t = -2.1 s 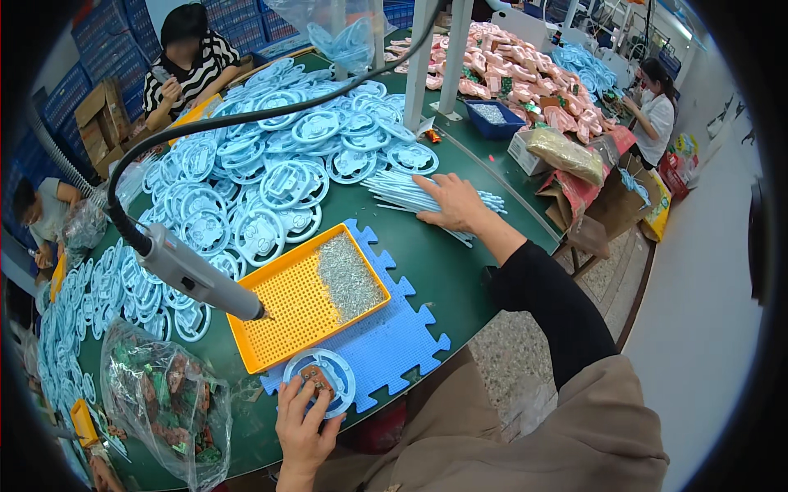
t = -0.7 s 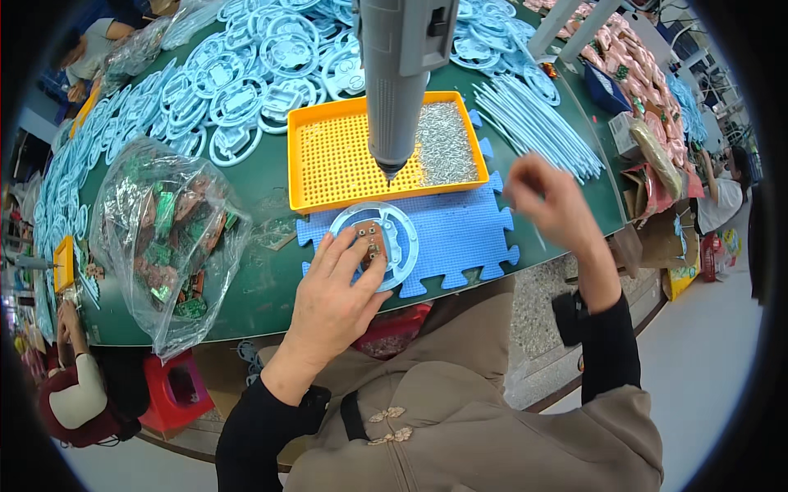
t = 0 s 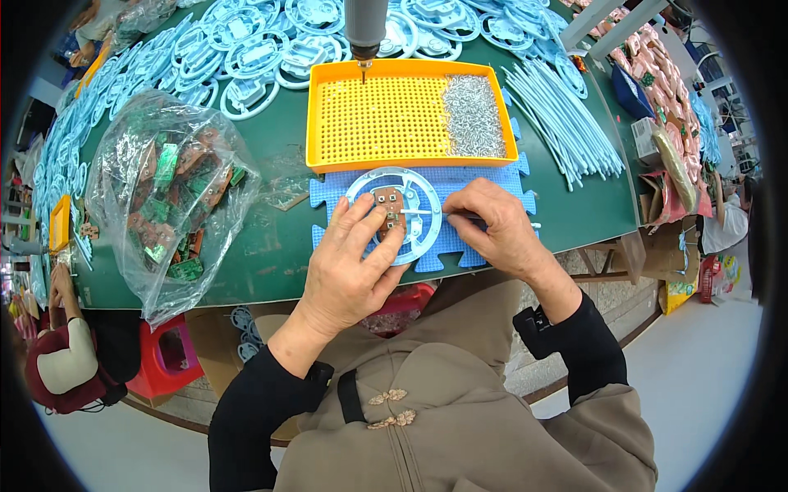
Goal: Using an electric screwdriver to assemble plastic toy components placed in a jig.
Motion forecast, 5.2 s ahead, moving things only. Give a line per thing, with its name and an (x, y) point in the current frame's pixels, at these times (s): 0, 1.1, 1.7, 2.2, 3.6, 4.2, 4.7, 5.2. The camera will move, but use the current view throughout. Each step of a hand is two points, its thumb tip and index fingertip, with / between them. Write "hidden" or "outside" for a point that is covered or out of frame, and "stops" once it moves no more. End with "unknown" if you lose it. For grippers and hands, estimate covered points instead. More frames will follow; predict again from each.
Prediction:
grey electric screwdriver: (366, 25) (366, 25) (366, 25) (366, 25) (366, 25) outside outside outside
thin blue plastic rod: (474, 218) (479, 217) (481, 202) (470, 207) (464, 215) (464, 215) hidden hidden
left hand: (396, 261)/(405, 228) (398, 269)/(402, 233) (403, 263)/(408, 229) (407, 266)/(410, 231) (405, 265)/(408, 233) (409, 267)/(413, 233) (411, 273)/(412, 233) (411, 275)/(413, 237)
right hand: (457, 216)/(448, 206) (457, 232)/(424, 216) (459, 226)/(426, 210) (456, 218)/(449, 194) (477, 192)/(468, 164) outside outside (326, 10)/(335, 0)

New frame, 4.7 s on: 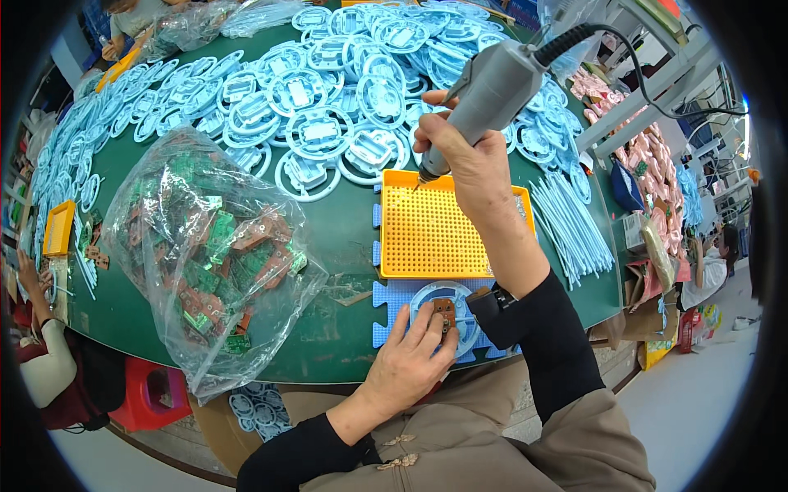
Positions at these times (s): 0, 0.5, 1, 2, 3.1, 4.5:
grey electric screwdriver: (480, 106) (479, 115) (511, 108) (574, 253) (529, 134) (573, 228)
left hand: (447, 360)/(457, 331) (447, 361)/(456, 333) (446, 359)/(458, 332) (444, 355)/(454, 328) (440, 357)/(451, 330) (433, 355)/(438, 344)
right hand: (426, 118)/(424, 102) (425, 127)/(427, 113) (453, 122)/(449, 97) (511, 301)/(501, 258) (478, 142)/(459, 132) (522, 268)/(494, 232)

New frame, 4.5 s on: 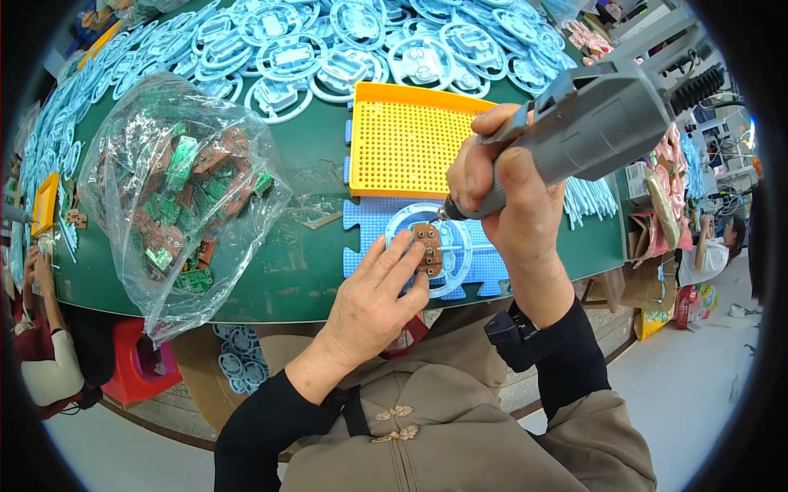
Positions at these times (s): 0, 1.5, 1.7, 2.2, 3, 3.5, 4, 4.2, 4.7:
grey electric screwdriver: (573, 133) (468, 3) (446, 19) (447, 23) (596, 218) (616, 228) (585, 226) (579, 224) (566, 225)
left hand: (415, 292)/(420, 277) (410, 290)/(416, 271) (409, 296)/(413, 279) (402, 296)/(401, 281) (426, 290)/(418, 279) (412, 298)/(404, 241) (414, 293)/(426, 239) (409, 290)/(424, 240) (411, 289)/(420, 245)
right hand: (510, 145)/(474, 117) outside/(413, 3) (394, 19)/(397, 21) (390, 38)/(396, 30) (595, 219)/(540, 172) (589, 267)/(519, 177) (499, 258)/(481, 200) (527, 274)/(468, 194) (481, 289)/(462, 227)

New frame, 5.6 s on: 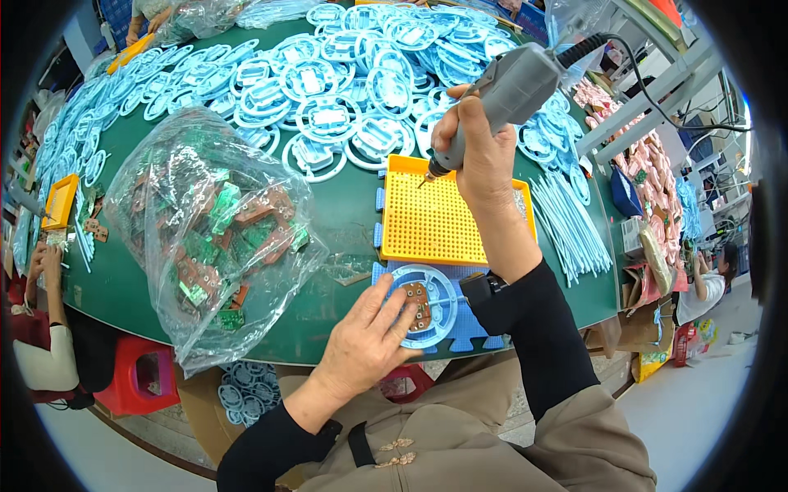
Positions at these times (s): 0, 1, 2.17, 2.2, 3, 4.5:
grey electric screwdriver: (502, 101) (483, 91) (551, 281) (546, 280) (536, 289) (540, 232)
left hand: (410, 352)/(413, 307) (418, 355)/(417, 309) (422, 340)/(421, 295) (421, 340)/(421, 295) (422, 340)/(418, 301) (297, 302)/(288, 276)
right hand: (465, 97)/(451, 94) (451, 85)/(437, 88) (491, 322)/(464, 271) (487, 323)/(462, 274) (464, 341)/(456, 301) (489, 277)/(481, 234)

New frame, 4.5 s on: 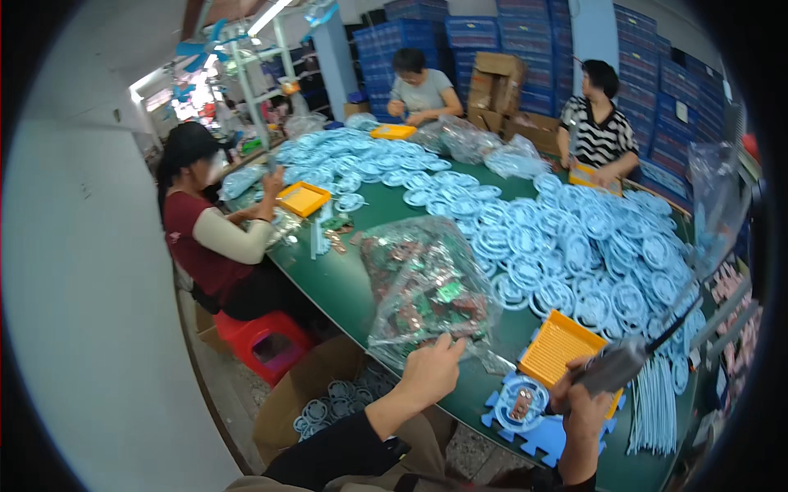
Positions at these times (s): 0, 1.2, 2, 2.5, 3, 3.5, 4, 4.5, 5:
grey electric screwdriver: (606, 370) (618, 365) (602, 360) (602, 366) (598, 365) (597, 365) (599, 363) (587, 378) (605, 367)
thin blue plastic rod: hidden (551, 400) (551, 400) (551, 400) (597, 411) (596, 412) (596, 413) (593, 423) (589, 419)
blue toy wheel cover: hidden (464, 384) (473, 375) (518, 404) (519, 402) (519, 401) (521, 401) (516, 408) (514, 401)
left hand: (454, 361)/(459, 345) (452, 388)/(479, 364) (460, 396)/(478, 360) (509, 422)/(522, 386) (510, 420)/(523, 384) (509, 418)/(523, 386) (508, 417)/(529, 383) (505, 426)/(522, 391) (505, 417)/(517, 385)
right hand: (565, 385)/(574, 363) (585, 362)/(593, 349) (564, 362)/(571, 352) (563, 374)/(577, 356) (561, 375)/(573, 358) (562, 375)/(573, 360) (564, 373)/(573, 357) (551, 386)/(568, 367) (568, 375)/(582, 359)

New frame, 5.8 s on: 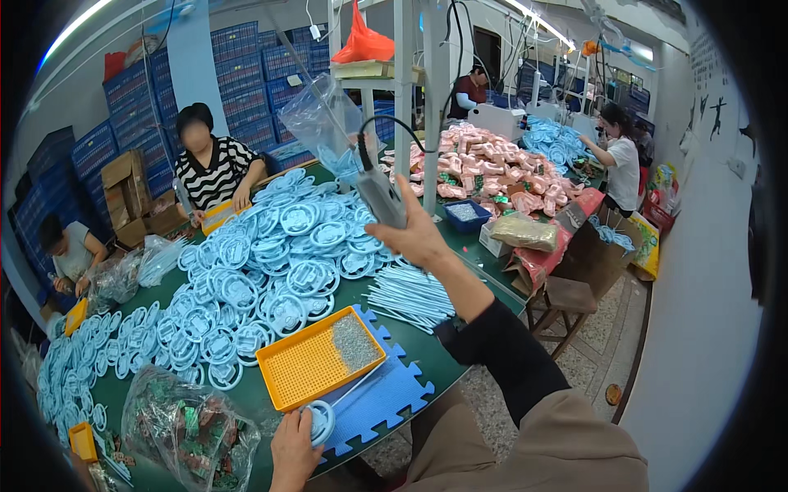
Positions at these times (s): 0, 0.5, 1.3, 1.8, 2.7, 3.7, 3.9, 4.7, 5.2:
grey electric screwdriver: (383, 200) (344, 327) (357, 336) (329, 304) (258, 300) (302, 361) (298, 356) (296, 358) (291, 347)
blue toy wheel half with circuit board: (313, 424) (274, 412) (301, 392) (324, 434) (314, 427) (318, 433) (312, 425) (321, 425) (322, 426)
thin blue plastic rod: (357, 384) (244, 333) (303, 375) (336, 394) (304, 410) (321, 416) (322, 415) (325, 409) (323, 405)
blue toy wheel cover: (310, 422) (280, 417) (311, 399) hidden hidden hidden hidden hidden hidden
left hand: (320, 446)/(308, 412) (289, 432)/(273, 399) (317, 419)/(279, 378) (326, 440)/(319, 414) (313, 428)/(292, 426) (319, 427)/(312, 425) (324, 429)/(296, 410) (335, 439)/(305, 414) (339, 443)/(305, 413)
right hand: (369, 224)/(400, 175) (320, 358)/(311, 328) (336, 363)/(329, 343) (311, 325)/(300, 301) (239, 313)/(246, 308) (299, 388)/(276, 372) (287, 384)/(273, 369) (282, 386)/(281, 374) (282, 379)/(285, 376)

